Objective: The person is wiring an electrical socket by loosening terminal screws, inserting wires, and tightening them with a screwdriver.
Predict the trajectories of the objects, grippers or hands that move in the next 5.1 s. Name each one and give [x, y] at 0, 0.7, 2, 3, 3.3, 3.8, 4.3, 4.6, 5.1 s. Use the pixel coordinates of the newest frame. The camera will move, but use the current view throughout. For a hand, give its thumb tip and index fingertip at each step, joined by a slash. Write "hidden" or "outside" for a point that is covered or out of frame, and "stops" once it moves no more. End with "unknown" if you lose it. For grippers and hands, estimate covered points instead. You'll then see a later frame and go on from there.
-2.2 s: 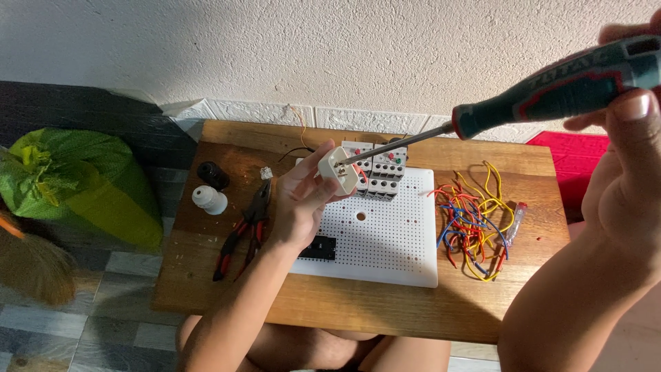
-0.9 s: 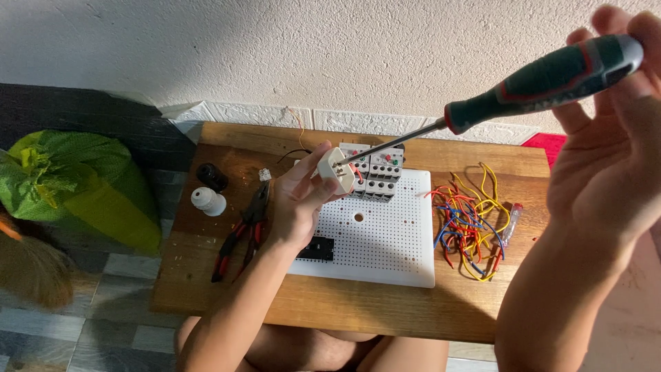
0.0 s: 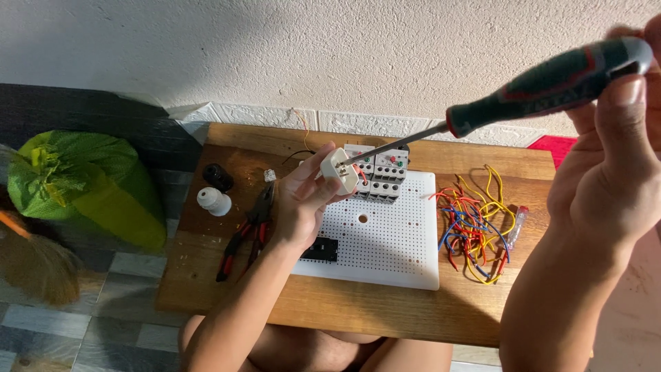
green and red handled screwdriver: [487, 110] [488, 107] [485, 109] [412, 193] [404, 198] stops
white electrical socket: [340, 172] [339, 171] [339, 171] [346, 198] [348, 199] [347, 198] [346, 192] stops
short red wire: [362, 175] [362, 174] [362, 173] [366, 208] [367, 211] [372, 210] [405, 163] [428, 163] [408, 162]
left hand: [336, 184]/[333, 149] [336, 185]/[331, 151] [337, 184]/[332, 149] [333, 200]/[361, 171] [334, 200]/[361, 172] [333, 200]/[363, 170] [332, 193]/[359, 163] stops
right hand: [625, 83]/[652, 29] [613, 98]/[646, 22] [626, 80]/[648, 21] [421, 142]/[430, 133] [411, 154]/[422, 145] [389, 192]/[374, 185] [405, 172]/[401, 172] [416, 165]/[419, 161] [395, 177]/[405, 164]

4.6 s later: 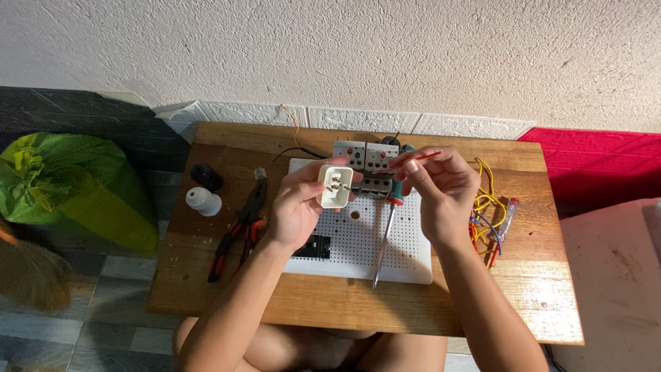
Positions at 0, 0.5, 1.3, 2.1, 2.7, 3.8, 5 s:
white electrical socket: [335, 187] [336, 187] [344, 189] [354, 204] stops
short red wire: [418, 159] [398, 158] [400, 184] [387, 201] [387, 201] [390, 201] [389, 183]
left hand: [320, 187]/[344, 157] [322, 189]/[347, 157] [332, 198]/[351, 156] [349, 226]/[354, 180] stops
right hand: [406, 162]/[410, 157] [386, 174]/[395, 160] [386, 182]/[387, 182] [380, 196]/[383, 202] [378, 196]/[382, 200] [378, 193]/[384, 199] [374, 188]/[382, 183]

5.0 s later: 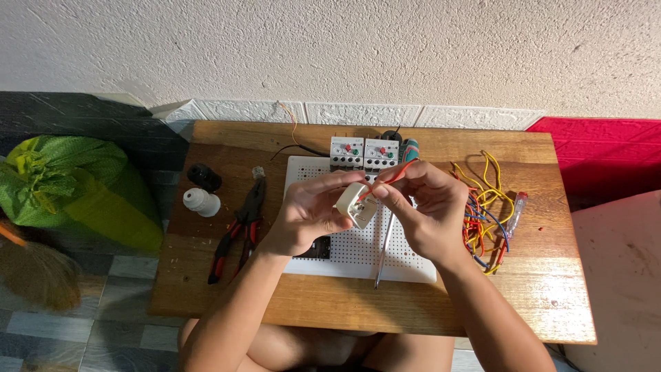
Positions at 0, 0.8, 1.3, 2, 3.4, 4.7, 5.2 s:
green and red handled screwdriver: [390, 221] [390, 221] [390, 221] [390, 221] [400, 197] [508, 171] [506, 174]
white electrical socket: [356, 205] [355, 216] [358, 232] [356, 232] [348, 210] [345, 190] [345, 189]
short red wire: [387, 181] [388, 187] [383, 197] [370, 188] [344, 173] [335, 157] [334, 156]
left hand: [347, 226]/[356, 180] [347, 235]/[363, 192] [343, 251]/[365, 209] [348, 252]/[367, 207] [341, 232]/[352, 183] [348, 209]/[348, 163] [346, 207]/[346, 160]
right hand: [372, 186]/[380, 180] [372, 199]/[380, 197] [371, 207]/[379, 208] [357, 214]/[363, 172] [395, 168]/[405, 135] [599, 178]/outside [593, 178]/[657, 167]

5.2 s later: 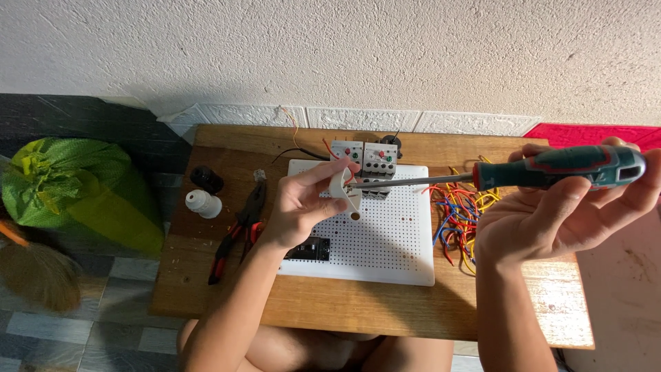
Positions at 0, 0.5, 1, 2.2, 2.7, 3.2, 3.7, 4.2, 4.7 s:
green and red handled screwdriver: [501, 175] [502, 174] [503, 176] [485, 146] [480, 148] [469, 148] [470, 150] [469, 142] [467, 141]
short red wire: [335, 157] [335, 156] [335, 158] [320, 156] stops
left hand: [346, 207]/[346, 162] [346, 207]/[346, 162] [350, 211]/[350, 165] [337, 205]/[334, 163] stops
right hand: [585, 179]/[646, 168] [586, 178]/[651, 166] [582, 178]/[658, 162] [573, 166]/outside [605, 146]/[638, 72] [620, 149]/[640, 44] [579, 170]/[639, 73] [559, 127]/[623, 42] [612, 139]/[636, 29]

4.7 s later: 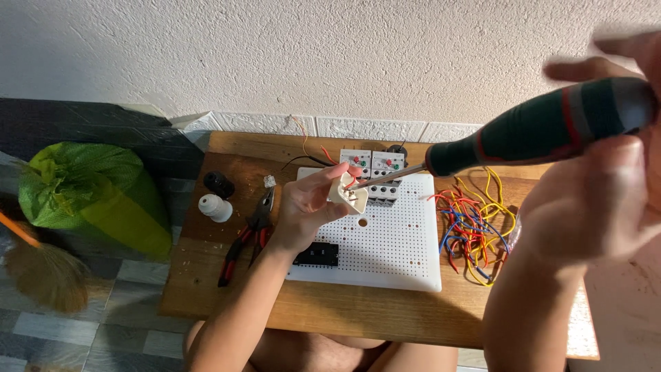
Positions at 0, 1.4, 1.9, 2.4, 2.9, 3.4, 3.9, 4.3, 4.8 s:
green and red handled screwdriver: [475, 149] [482, 135] [474, 140] [476, 138] [473, 143] [479, 133] [472, 141] [477, 137] [480, 139]
right hand: [609, 148]/[630, 50] [588, 124]/[643, 28] [605, 138]/[649, 24] [574, 123]/[642, 29] [583, 131]/[643, 37] [562, 108]/[634, 29] [568, 134]/[635, 38] [579, 133]/[634, 19] [541, 102]/[634, 48]

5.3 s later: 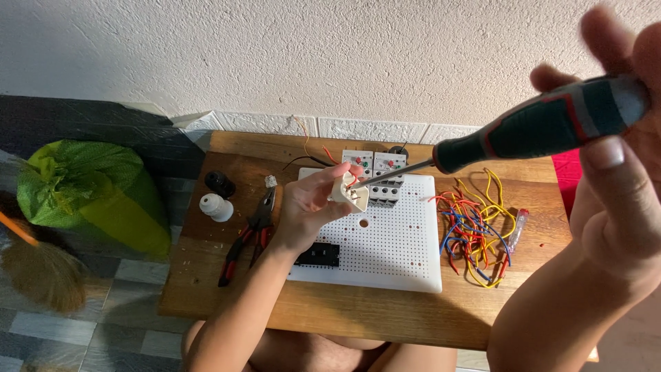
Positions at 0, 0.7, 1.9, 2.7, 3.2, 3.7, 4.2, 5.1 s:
right hand: [599, 151]/[645, 38] [541, 119]/[629, 73] [600, 133]/[635, 52] [579, 114]/[639, 64] [606, 138]/[639, 43] [570, 99]/[641, 49] [606, 128]/[652, 30] [622, 111]/[642, 27]

